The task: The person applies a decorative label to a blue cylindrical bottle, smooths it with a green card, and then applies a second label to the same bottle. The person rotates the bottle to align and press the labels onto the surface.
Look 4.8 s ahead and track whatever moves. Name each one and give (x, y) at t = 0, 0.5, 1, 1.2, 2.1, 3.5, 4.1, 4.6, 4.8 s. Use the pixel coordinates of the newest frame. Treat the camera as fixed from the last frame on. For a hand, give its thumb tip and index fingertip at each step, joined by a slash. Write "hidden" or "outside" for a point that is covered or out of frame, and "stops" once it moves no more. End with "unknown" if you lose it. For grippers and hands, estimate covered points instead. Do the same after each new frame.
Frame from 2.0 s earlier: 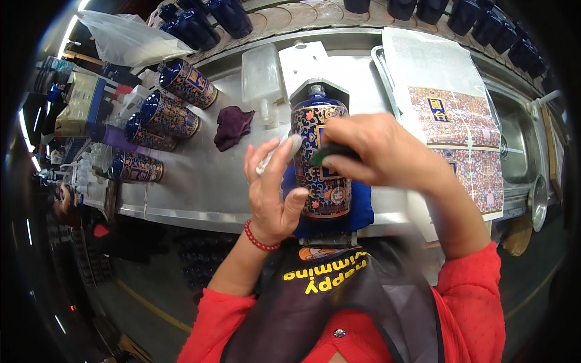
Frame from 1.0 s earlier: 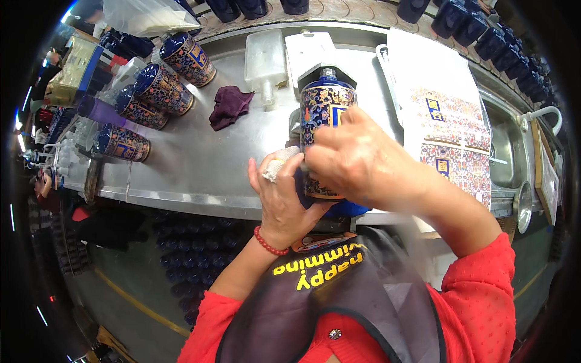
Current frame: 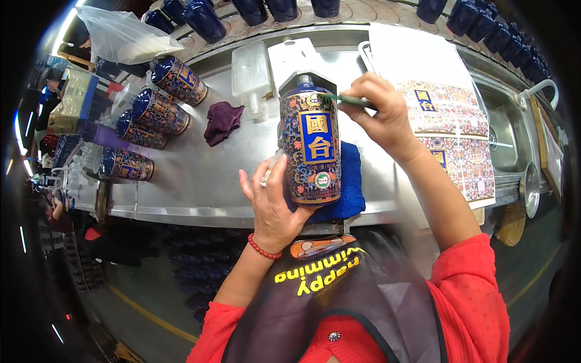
green smoothing card: (350, 102) (342, 191) (367, 162) (382, 161) (332, 235) (329, 106) (363, 141) (366, 143) (366, 123)
left hand: (325, 204)/(282, 156) (315, 223)/(276, 157) (320, 154)/(334, 110) (328, 210)/(340, 170) (321, 198)/(290, 152) (325, 203)/(286, 156) (305, 174)/(272, 109) (346, 164)/(344, 105) (341, 214)/(343, 156)
right hand: (343, 111)/(347, 103) (341, 194)/(340, 181) (361, 161)/(365, 159) (378, 150)/(380, 151) (342, 228)/(326, 226) (323, 125)/(323, 106) (361, 131)/(361, 129) (365, 130)/(365, 131) (361, 113)/(360, 110)

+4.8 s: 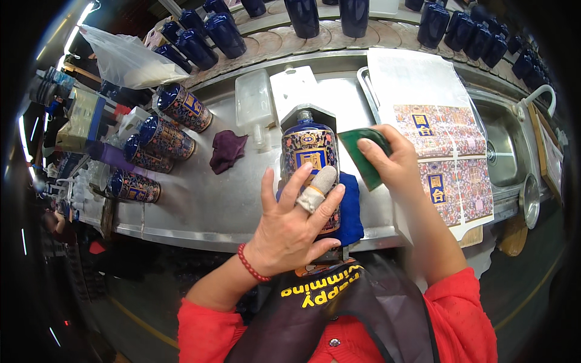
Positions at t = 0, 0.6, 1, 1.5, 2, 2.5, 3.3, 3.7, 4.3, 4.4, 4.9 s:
green smoothing card: (364, 154) (360, 179) (367, 164) (355, 152) (342, 141) (342, 142) (342, 143) (341, 144) hidden hidden hidden
left hand: (340, 241)/(342, 189) (319, 236)/(273, 157) (320, 210)/(286, 131) (326, 208)/(292, 134) (328, 202)/(300, 132) (328, 201)/(298, 131) (330, 204)/(297, 131) (333, 203)/(300, 130) (329, 210)/(292, 136) (330, 210)/(293, 136) (331, 217)/(296, 144)
right hand: (359, 145)/(358, 141) (360, 165)/(357, 163) (368, 154)/(364, 147) (340, 167)/(320, 133) (343, 167)/(320, 130) (344, 168)/(319, 132) (342, 165)/(322, 131) (341, 166)/(322, 131) (346, 172)/(322, 141) (346, 172)/(320, 141) (344, 179)/(320, 147)

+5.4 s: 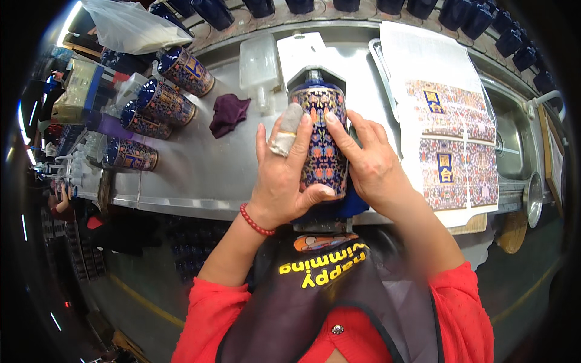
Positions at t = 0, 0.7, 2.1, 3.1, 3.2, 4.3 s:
left hand: (336, 197)/(305, 118) (336, 222)/(304, 144) (326, 223)/(303, 159) (335, 194)/(299, 114) (335, 194)/(299, 114) (340, 171)/(300, 92)
right hand: (354, 158)/(330, 119) (351, 182)/(336, 141) (352, 175)/(330, 138) (356, 159)/(331, 113) (357, 158)/(330, 112) (351, 138)/(330, 93)

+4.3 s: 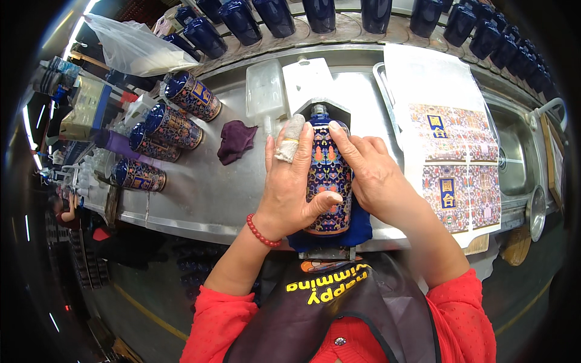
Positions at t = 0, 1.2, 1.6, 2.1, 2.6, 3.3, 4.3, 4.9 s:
green smoothing card: hidden hidden hidden hidden hidden (331, 118) (353, 141) (349, 182)
left hand: (343, 205)/(306, 127) (343, 202)/(311, 128) (350, 198)/(329, 139) (351, 188)/(326, 134) (347, 186)/(323, 136) (333, 242)/(290, 177) (326, 231)/(290, 176) (332, 227)/(293, 177)
right hand: (355, 170)/(335, 127) (361, 169)/(337, 124) (366, 169)/(343, 125) (364, 170)/(343, 125) (367, 171)/(345, 128) (336, 140)/(333, 125) (336, 176)/(336, 161) (346, 211)/(343, 200)

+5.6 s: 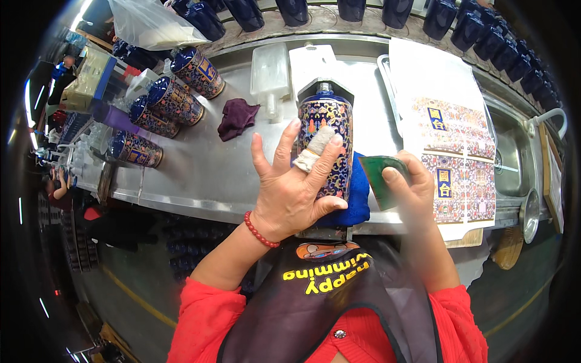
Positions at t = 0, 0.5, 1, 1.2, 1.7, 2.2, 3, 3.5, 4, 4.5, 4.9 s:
blue bottle with ornate label: (324, 147) (325, 146) (323, 147) (322, 145) (324, 145) (325, 141) (333, 145) (330, 148) (331, 150) (337, 153) (339, 148)
green smoothing card: (383, 179) (386, 164) hidden hidden hidden (364, 144) (347, 208) (356, 161) (355, 168) (365, 165) (375, 174)
left hand: (354, 208)/(338, 143) (361, 185)/(339, 121) (335, 154)/(301, 101) (341, 157)/(303, 101) (345, 179)/(307, 108) (344, 191)/(345, 124) (325, 169)/(319, 112) (326, 205)/(315, 159) (324, 218)/(294, 159) (327, 175)/(331, 122) (339, 158)/(345, 118)
right hand: (384, 172)/(383, 172) (389, 153)/(386, 149) (341, 144)/(340, 103) (336, 143)/(334, 102) (337, 148)/(341, 104) (349, 158)/(363, 113) (348, 198)/(342, 189) (357, 171)/(355, 155) (355, 167)/(355, 156) (361, 172)/(364, 160) (374, 179)/(379, 170)

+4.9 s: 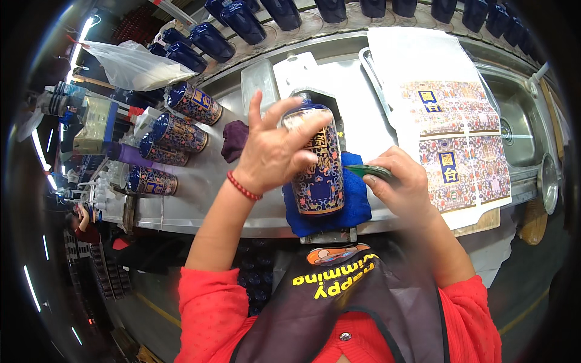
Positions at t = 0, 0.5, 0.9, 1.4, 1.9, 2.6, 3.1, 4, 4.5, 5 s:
blue bottle with ornate label: (314, 156) (314, 156) (316, 162) (315, 152) (315, 150) (186, 182) (169, 193) (166, 200) stops
green smoothing card: (369, 172) (358, 160) (357, 145) (355, 124) (352, 235) (257, 202) (345, 96) (354, 109) (359, 117) (363, 149)
plain glossy blue bottle: hidden hidden hidden hidden hidden hidden hidden outside (314, 158) (318, 148)
left hand: (322, 164)/(326, 123) (309, 156)/(314, 117) (288, 215)/(284, 179) (258, 111)/(286, 110) (299, 93)/(313, 101) (134, 184)/(140, 176) (144, 185)/(140, 193) (220, 171)/(209, 156) (280, 140)/(304, 102) (283, 120)/(313, 115)
right hand: (369, 177)/(371, 167) (357, 171)/(358, 159) (298, 136)/(302, 126) (346, 143)/(351, 131) (355, 219)/(343, 216) (245, 188)/(245, 185) (341, 78)/(318, 62) outside (311, 65)/(308, 80) (337, 100)/(328, 98)

